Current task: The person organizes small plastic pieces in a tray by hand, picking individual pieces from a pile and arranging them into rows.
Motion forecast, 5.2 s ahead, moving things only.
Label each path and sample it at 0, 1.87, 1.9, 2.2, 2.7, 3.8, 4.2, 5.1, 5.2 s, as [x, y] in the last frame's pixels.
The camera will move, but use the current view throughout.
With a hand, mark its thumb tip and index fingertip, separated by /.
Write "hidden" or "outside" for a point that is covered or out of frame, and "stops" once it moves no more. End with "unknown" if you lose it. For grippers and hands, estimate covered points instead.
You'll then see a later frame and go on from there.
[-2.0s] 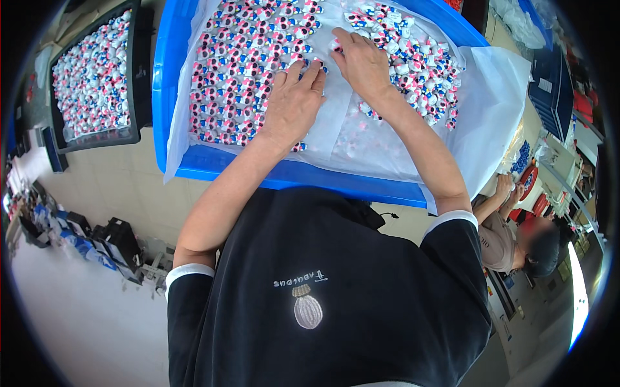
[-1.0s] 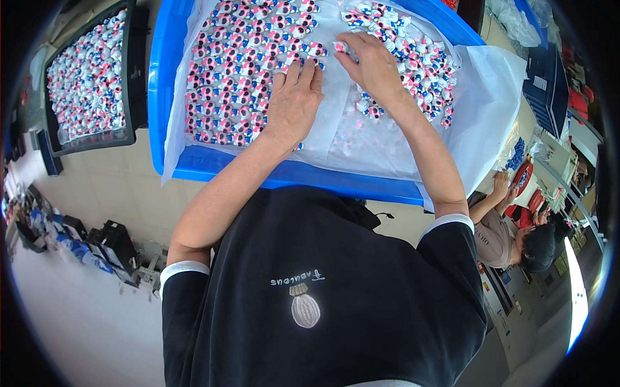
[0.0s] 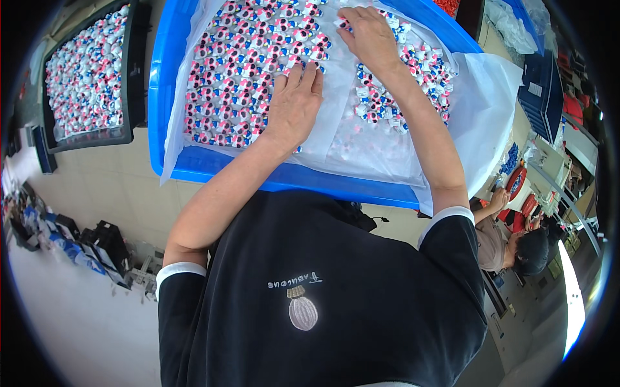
white, pink and blue plastic figure: [344, 23] [326, 31] stops
white, pink and blue plastic figure: hidden hidden hidden [358, 39] [353, 19] [339, 8] stops
white, pink and blue plastic figure: hidden hidden hidden hidden hidden [360, 7] outside stops
right hand: [341, 30]/[340, 15] [347, 22]/[346, 14] [350, 21]/[348, 13] [357, 48]/[366, 40] [347, 22]/[353, 15] [358, 15]/[363, 3] [349, 4]/outside outside/[359, 0] outside

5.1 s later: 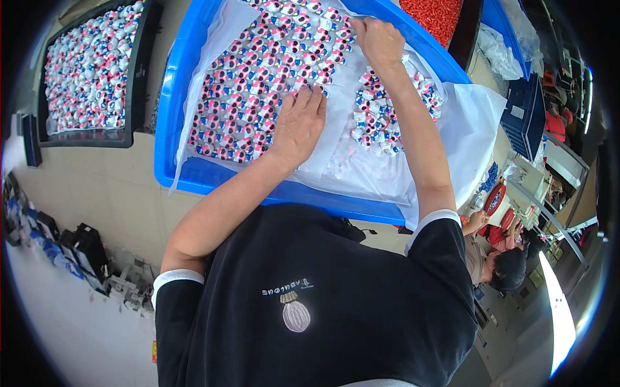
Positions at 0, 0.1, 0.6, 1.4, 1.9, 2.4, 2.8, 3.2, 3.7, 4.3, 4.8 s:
white, pink and blue plastic figure: hidden hidden hidden hidden hidden hidden hidden hidden [359, 131] [298, 160] [285, 159]
left hand: [314, 115]/[318, 96] [315, 115]/[320, 96] [314, 116]/[319, 95] [314, 130]/[318, 107] [264, 149]/[261, 138] [256, 143]/[253, 135] [259, 146]/[255, 136] outside outside outside [244, 367]/[285, 352]
right hand: [352, 22]/[365, 28] [355, 23]/[366, 26] [356, 24]/[361, 24] [335, 60]/[339, 41] [322, 77]/[327, 59] [308, 109]/[312, 91] [305, 115]/[308, 103] [330, 127]/[328, 116] [363, 126]/[362, 119] [305, 163]/[302, 158] [296, 166]/[294, 163]

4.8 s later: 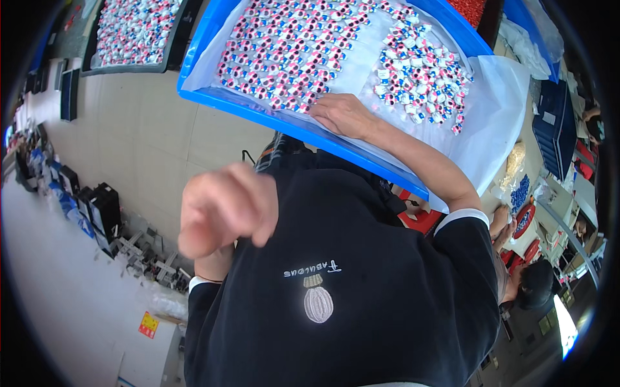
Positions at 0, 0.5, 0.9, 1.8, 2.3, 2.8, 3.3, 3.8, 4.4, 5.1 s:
white, pink and blue plastic figure: hidden hidden [380, 91] [321, 111] [323, 114] [326, 114] [326, 114] [326, 114] hidden hidden
white, pink and blue plastic figure: hidden hidden hidden hidden hidden hidden [375, 83] [329, 105] [330, 105] hidden
white, pink and blue plastic figure: hidden hidden hidden hidden hidden hidden hidden [381, 77] [375, 74] [337, 93]
left hand: [159, 247]/[222, 249] [327, 120]/[315, 108] [343, 155]/[315, 131] [333, 165]/[319, 132] [333, 165]/[321, 131] [335, 162]/[323, 123] [347, 152]/[330, 118] [348, 167]/[324, 131] [353, 155]/[325, 121] [352, 147]/[337, 112]
right hand: [317, 118]/[315, 116] [393, 83]/[393, 76] [372, 97]/[382, 89] [327, 120]/[325, 109] [325, 124]/[326, 112] [350, 100]/[352, 92] [377, 90]/[378, 78] [337, 114]/[334, 100] [372, 79]/[378, 72] [369, 101]/[370, 89]

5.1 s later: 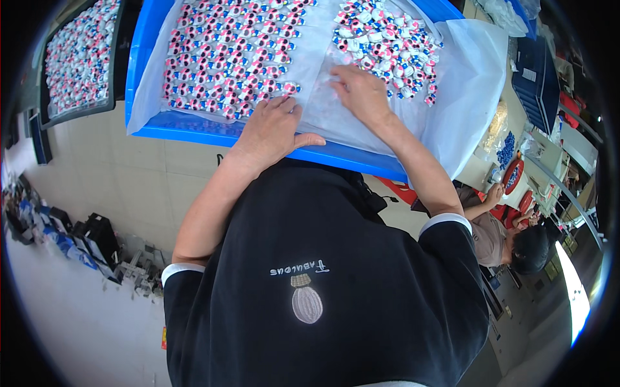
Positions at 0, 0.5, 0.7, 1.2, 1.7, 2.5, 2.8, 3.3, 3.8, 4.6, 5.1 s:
white, pink and blue plastic figure: hidden [343, 80] [305, 72] [301, 71] [301, 71] hidden hidden hidden hidden hidden hidden
white, pink and blue plastic figure: hidden hidden hidden [355, 69] [319, 58] [304, 59] [304, 59] [304, 59] [304, 59] [304, 59] hidden
white, pink and blue plastic figure: hidden hidden hidden hidden hidden [345, 45] [310, 37] [305, 43] [302, 49] stops
white, pink and blue plastic figure: hidden hidden hidden hidden hidden hidden hidden hidden hidden [338, 31] [314, 37]
left hand: [318, 142]/[296, 107] [316, 130]/[296, 99] [315, 128]/[297, 96] [319, 118]/[303, 83] [318, 122]/[301, 86] [323, 116]/[305, 80] [321, 117]/[304, 81] [321, 110]/[303, 70] [322, 108]/[307, 68] stops
right hand: [329, 86]/[329, 74] [347, 88]/[344, 74] [308, 81]/[305, 64] [363, 69]/[365, 58] [321, 67]/[318, 50] [339, 55]/[345, 38] [314, 51]/[315, 36] [315, 49]/[314, 38] [316, 55]/[305, 42] [331, 36]/[339, 25] [315, 38]/[314, 26]

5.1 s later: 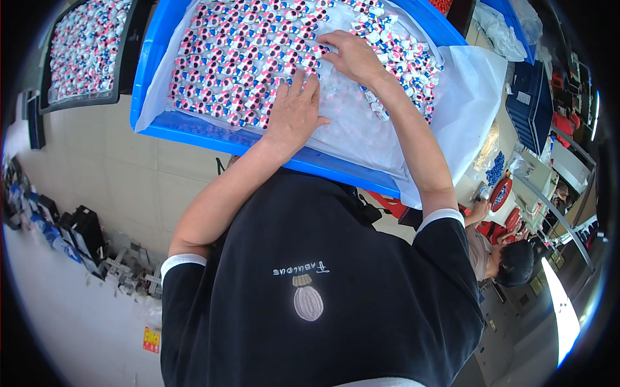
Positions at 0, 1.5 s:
right hand: [323, 53]/[322, 41] [332, 40]/[337, 43]

